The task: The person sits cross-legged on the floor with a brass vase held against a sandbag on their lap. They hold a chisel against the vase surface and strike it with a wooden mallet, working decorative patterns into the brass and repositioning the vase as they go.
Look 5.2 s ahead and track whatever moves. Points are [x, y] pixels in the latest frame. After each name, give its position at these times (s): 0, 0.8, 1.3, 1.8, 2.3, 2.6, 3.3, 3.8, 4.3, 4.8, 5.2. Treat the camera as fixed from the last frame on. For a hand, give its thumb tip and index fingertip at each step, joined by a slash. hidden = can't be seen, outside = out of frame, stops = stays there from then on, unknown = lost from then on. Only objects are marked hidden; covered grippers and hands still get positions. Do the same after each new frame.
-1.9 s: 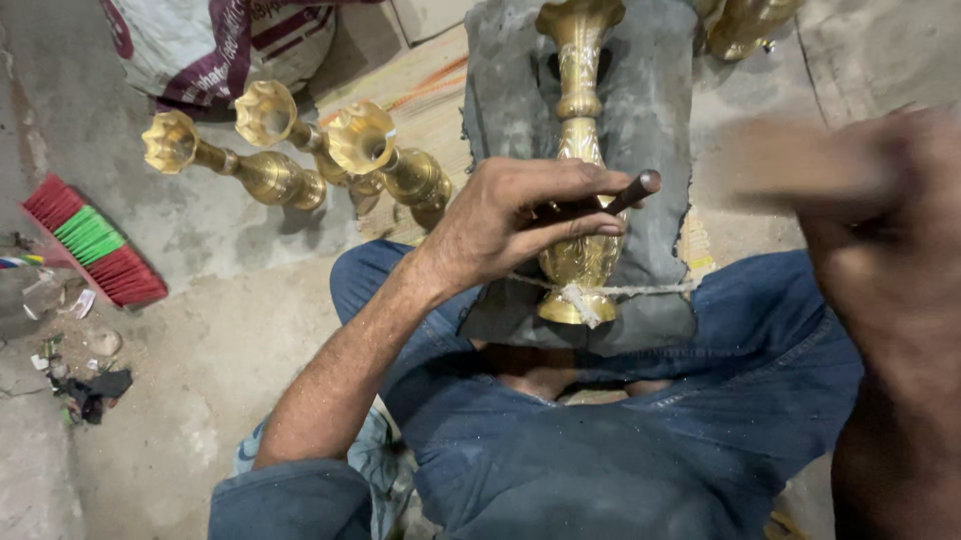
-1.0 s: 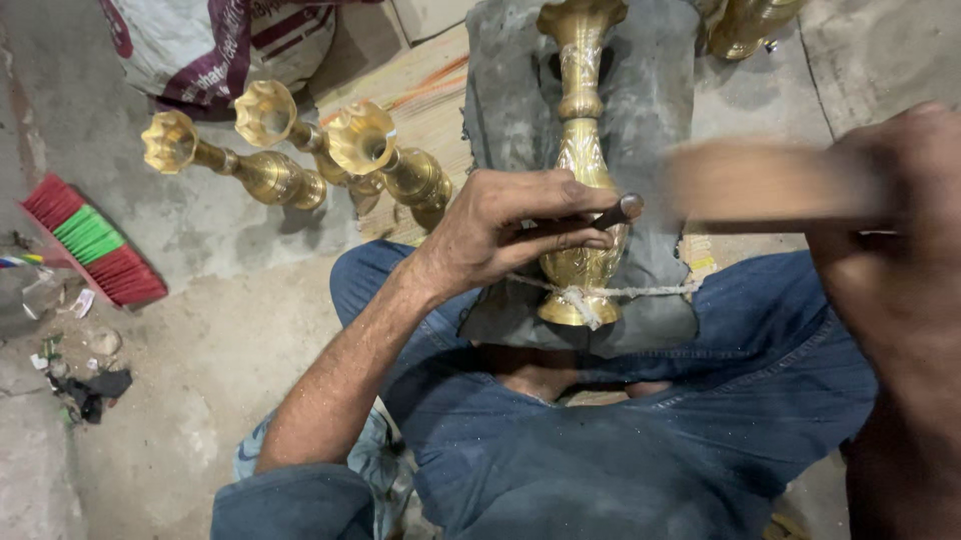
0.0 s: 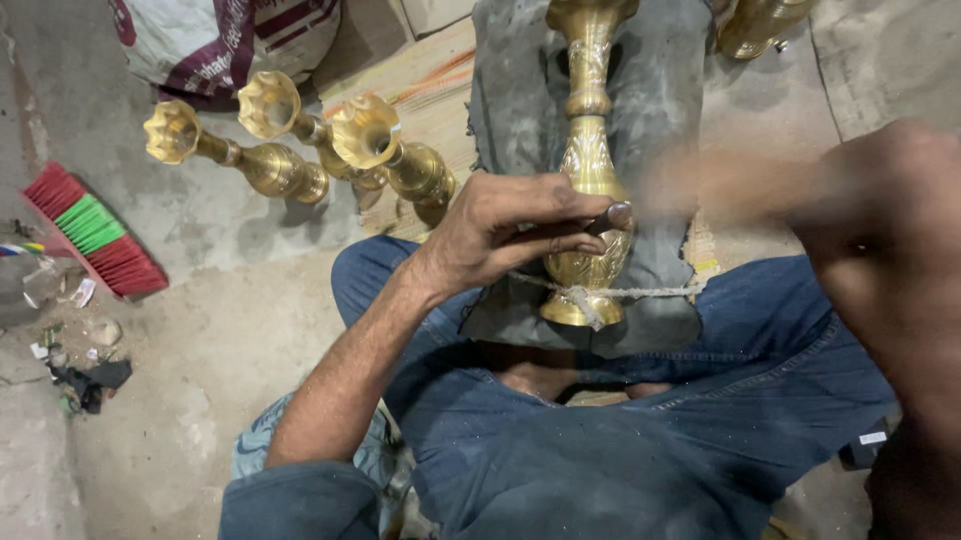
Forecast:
wooden mallet stick: [781, 187] [785, 218] [826, 155] [638, 124] [594, 79] [589, 76] [597, 100] [568, 71] [620, 120] [618, 118] [634, 121]
metal chisel: [599, 225] [589, 231] [572, 227] [539, 198] [543, 182] [542, 179] [543, 195] [534, 203] [540, 214] stops
left hand: [579, 249]/[601, 201] [570, 251]/[591, 211] [558, 248]/[579, 214] [560, 202]/[544, 172] [567, 206]/[553, 170] [567, 207]/[552, 171] [567, 216]/[549, 194] [564, 214]/[545, 199] [572, 213]/[547, 204] [577, 216]/[552, 199] [574, 222]/[550, 196]
right hand: [804, 214]/[832, 175] [794, 232]/[822, 179] [783, 207]/[804, 174] [711, 116]/[724, 67] [680, 64]/[667, 21] [647, 61]/[642, 21] [680, 82]/[668, 48] [688, 70]/[678, 47] [675, 88]/[670, 32] [697, 75]/[687, 45] [701, 94]/[711, 52]

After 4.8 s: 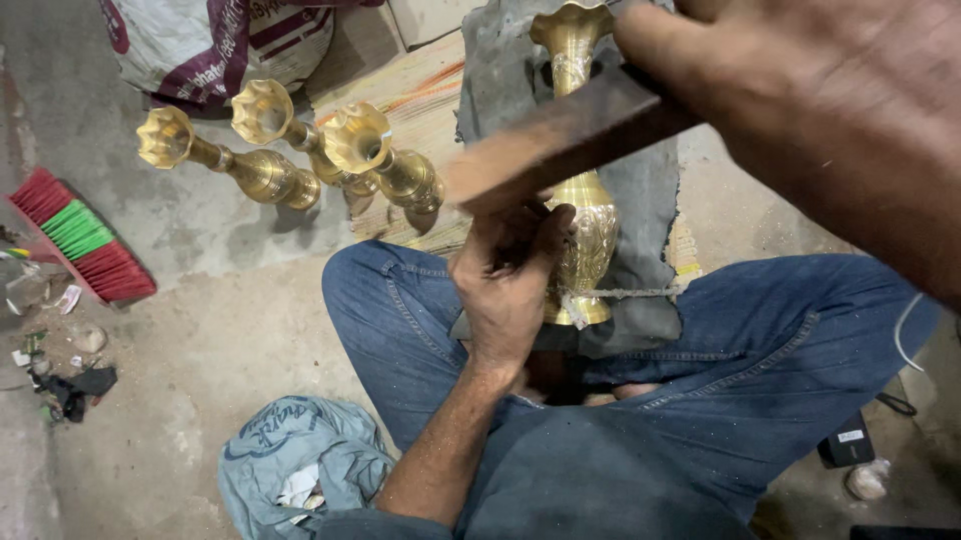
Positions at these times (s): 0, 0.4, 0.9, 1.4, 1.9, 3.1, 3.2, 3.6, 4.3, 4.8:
wooden mallet stick: [601, 126] [616, 129] [581, 158] [587, 177] [639, 184] [670, 206] [673, 202] [627, 175] [640, 140] [630, 125]
metal chisel: [529, 216] [531, 219] [528, 232] hidden hidden hidden hidden [490, 277] [609, 412] [594, 408]
left hand: [564, 221]/[539, 204] [561, 227]/[537, 201] [558, 232]/[538, 223] [569, 240]/[538, 234] [566, 247]/[541, 227] [587, 266]/[559, 253] [583, 257]/[559, 244] [515, 276]/[501, 264] [650, 412]/[634, 391] [629, 414]/[618, 396]
right hand: [674, 86]/[663, 58] [678, 104]/[687, 64] [687, 119]/[669, 62] [698, 144]/[693, 97] [707, 142]/[708, 98] [761, 173]/[754, 120] [764, 170]/[759, 119] [601, 233]/[649, 144] [611, 162]/[634, 130] [590, 167]/[613, 133]

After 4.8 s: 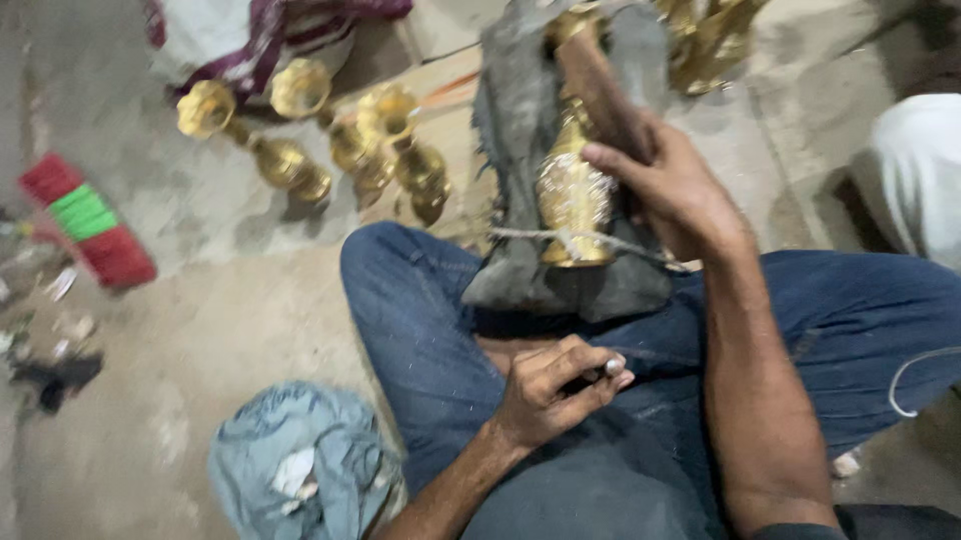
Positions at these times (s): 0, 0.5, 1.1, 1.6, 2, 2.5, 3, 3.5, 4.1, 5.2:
wooden mallet stick: [622, 123] [634, 132] [600, 146] [603, 144] [691, 148] [732, 179] [766, 165] [828, 150] [736, 187] [707, 211]
metal chisel: [592, 375] [569, 358] [509, 277] [561, 198] [608, 189] [608, 192] [621, 190] [622, 196] [621, 203] [593, 225]
left hand: [625, 381]/[614, 361] [596, 362]/[584, 344] [531, 283]/[517, 269] [584, 221]/[577, 179] [613, 214]/[624, 173] [624, 215]/[624, 175] [625, 215]/[631, 173] [621, 223]/[628, 181] [617, 232]/[622, 197] [598, 245]/[620, 201]
right hand: [588, 156]/[606, 133] [614, 141]/[606, 137] [569, 203]/[613, 130] [584, 187]/[614, 163] [697, 186]/[721, 138] [745, 181]/[774, 178] [726, 184]/[762, 176] [739, 186]/[768, 182] [739, 196]/[768, 196] [733, 201]/[755, 200]

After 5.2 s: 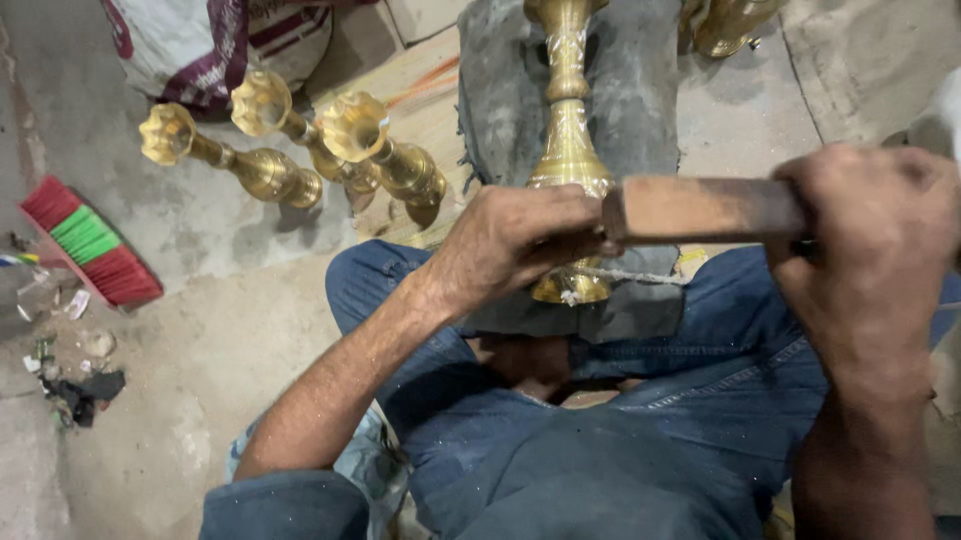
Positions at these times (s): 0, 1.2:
wooden mallet stick: [728, 212] [661, 143]
metal chisel: [595, 235] [482, 189]
left hand: [601, 257]/[624, 207] [503, 198]/[496, 183]
right hand: [760, 198]/[787, 198] [615, 222]/[668, 144]

